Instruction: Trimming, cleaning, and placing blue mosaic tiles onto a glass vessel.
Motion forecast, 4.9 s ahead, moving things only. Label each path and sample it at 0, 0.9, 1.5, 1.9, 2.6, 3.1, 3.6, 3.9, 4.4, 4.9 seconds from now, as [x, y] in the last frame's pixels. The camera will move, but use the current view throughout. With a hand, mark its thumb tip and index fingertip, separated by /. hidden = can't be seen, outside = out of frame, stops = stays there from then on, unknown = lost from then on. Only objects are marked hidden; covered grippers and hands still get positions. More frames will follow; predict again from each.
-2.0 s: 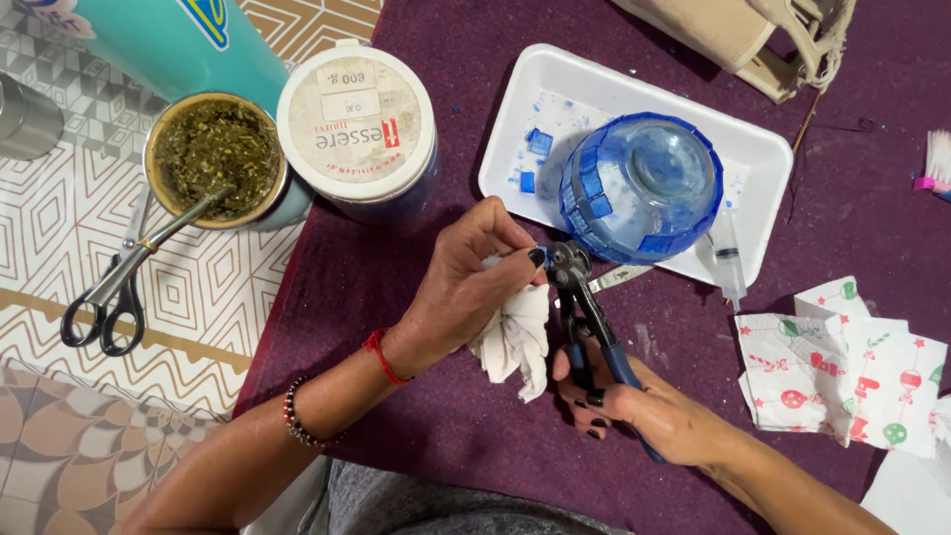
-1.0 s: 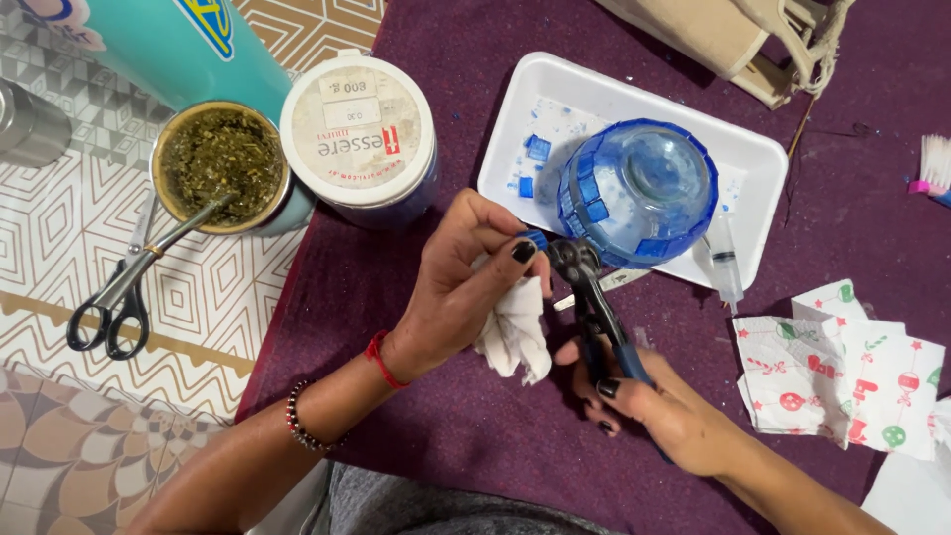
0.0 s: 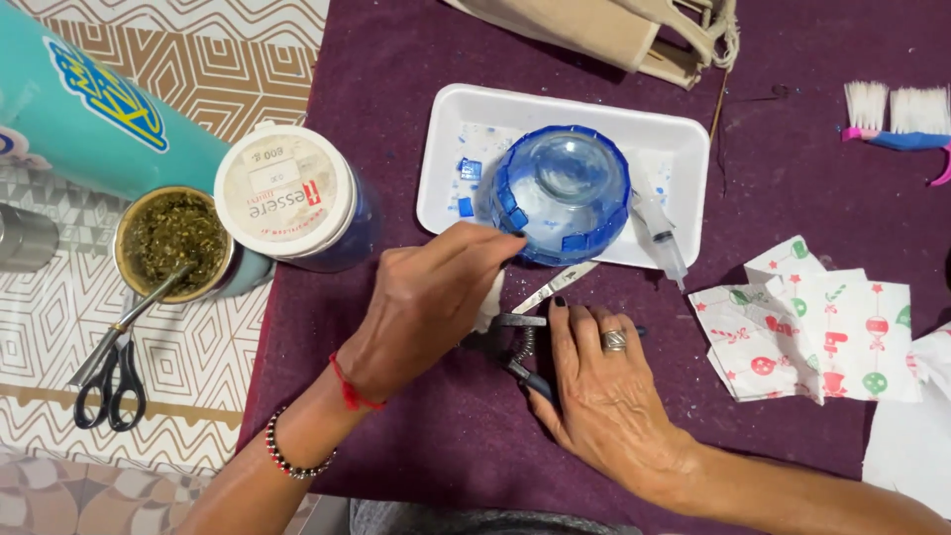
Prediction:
tile nippers with blue handles: [528, 348] [533, 347] [531, 341] [503, 338] stops
crumpled white cloth: [490, 302] [520, 303] [513, 301] [493, 318] [463, 344] hidden hidden hidden [430, 260] [494, 332]
small blue glass tile: [519, 238] [557, 245] hidden hidden [546, 238] [549, 238] [548, 238] [545, 243] [540, 260] [536, 279]
left hand: [491, 258]/[518, 249] [537, 238]/[556, 237] [531, 234]/[554, 213] [507, 236]/[514, 230] [502, 262]/[526, 244] [511, 260]/[534, 240] [512, 267]/[534, 249] [506, 265]/[532, 254] [512, 266]/[532, 261] [520, 284]/[531, 275]
right hand: [527, 390]/[556, 303] [527, 395]/[548, 313] [522, 394]/[545, 310] [582, 304]/[578, 285] [555, 247]/[562, 226] [556, 248]/[569, 224] [557, 252]/[567, 223] [553, 252]/[560, 235] [555, 278]/[543, 270] [546, 281]/[546, 275]

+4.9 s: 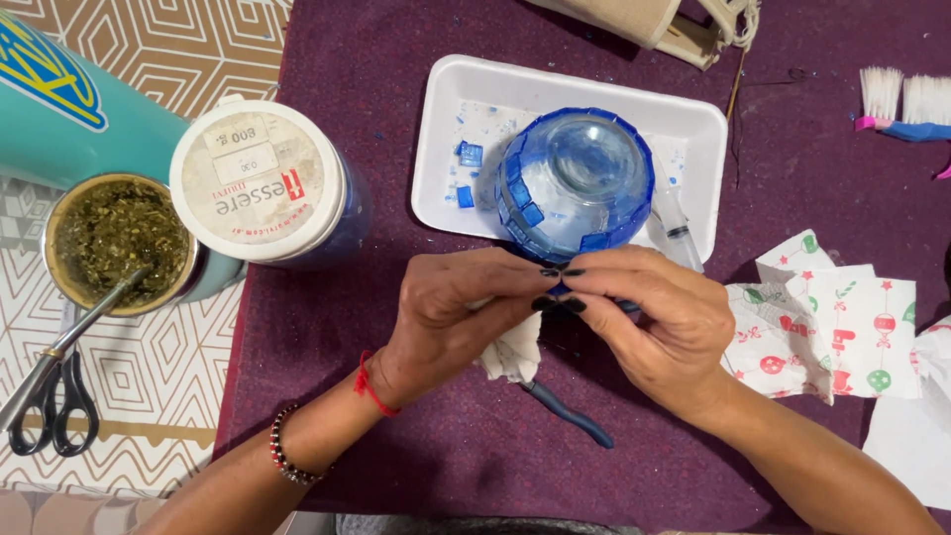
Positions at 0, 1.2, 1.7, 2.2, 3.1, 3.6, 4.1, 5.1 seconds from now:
crumpled white cloth: [513, 351] [517, 331] [384, 280] [460, 352] [438, 286] [419, 271] stops
small blue glass tile: [559, 288] hidden hidden [521, 283] [577, 276] [568, 248] [572, 241] [567, 237]
left hand: [542, 295]/[556, 286] [514, 267]/[548, 251] [497, 281]/[509, 276] [498, 282]/[494, 288] [555, 326]/[544, 333] [519, 265]/[553, 242] [529, 271]/[553, 241] [527, 271]/[537, 269]
right hand: [569, 290]/[569, 283] [609, 257]/[603, 252] [542, 298]/[543, 289] [537, 307]/[546, 308] [589, 271]/[591, 260] [588, 241]/[583, 228] [576, 247]/[594, 222] [601, 255]/[623, 246]

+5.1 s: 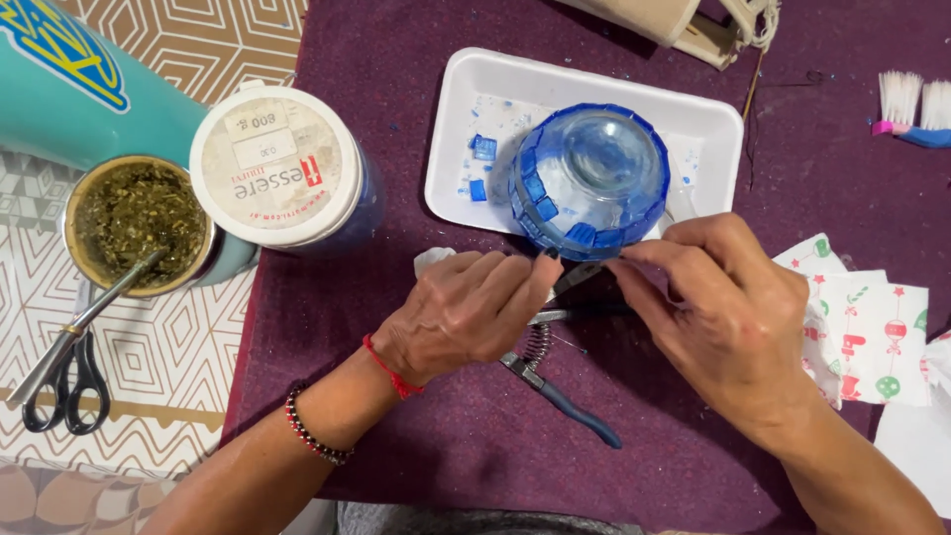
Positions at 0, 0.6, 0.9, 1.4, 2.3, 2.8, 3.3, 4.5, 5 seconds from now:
tile nippers with blue handles: [539, 352] [539, 352] [539, 352] [539, 352] [539, 352] [543, 351] [587, 318] [561, 306] [565, 298]
crumpled white cloth: [431, 262] [433, 263] [436, 262] [444, 253] [506, 352] [462, 330] [447, 326] [452, 339] [451, 343]
small blue glass tile: [581, 233] [586, 235] [581, 236] [579, 234] [563, 291] [491, 235] [465, 215] [498, 236] [492, 235]
left hand: [540, 266]/[551, 264] [540, 268]/[578, 244] [550, 273]/[568, 247] [561, 264]/[566, 237] [547, 296]/[555, 282] [490, 247]/[489, 253] [459, 231]/[460, 246] [488, 248]/[482, 271] [486, 244]/[481, 269]
right hand: [614, 252]/[636, 244] [595, 249]/[608, 212] [595, 242]/[594, 223] [588, 241]/[593, 221] [600, 313]/[583, 287] [578, 437]/[595, 299] [630, 401]/[628, 372] [588, 399]/[546, 357] [596, 385]/[563, 363]

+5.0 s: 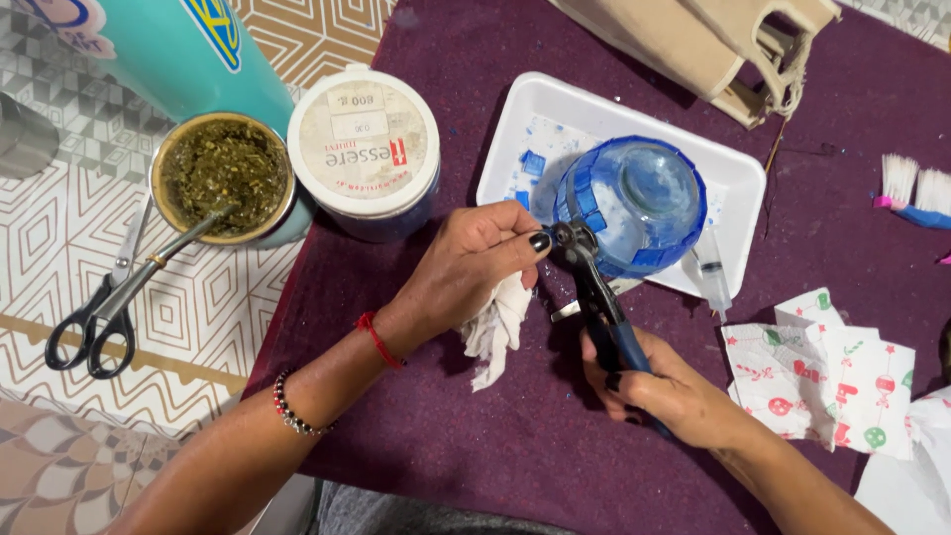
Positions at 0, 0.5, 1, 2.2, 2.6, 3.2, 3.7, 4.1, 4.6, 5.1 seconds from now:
right hand: [621, 391]/[589, 368] [631, 394]/[578, 356] [623, 405]/[574, 363] [612, 399]/[574, 367] [625, 396]/[581, 366] [620, 401]/[571, 367] [619, 392]/[587, 370] [624, 407]/[566, 366] stops

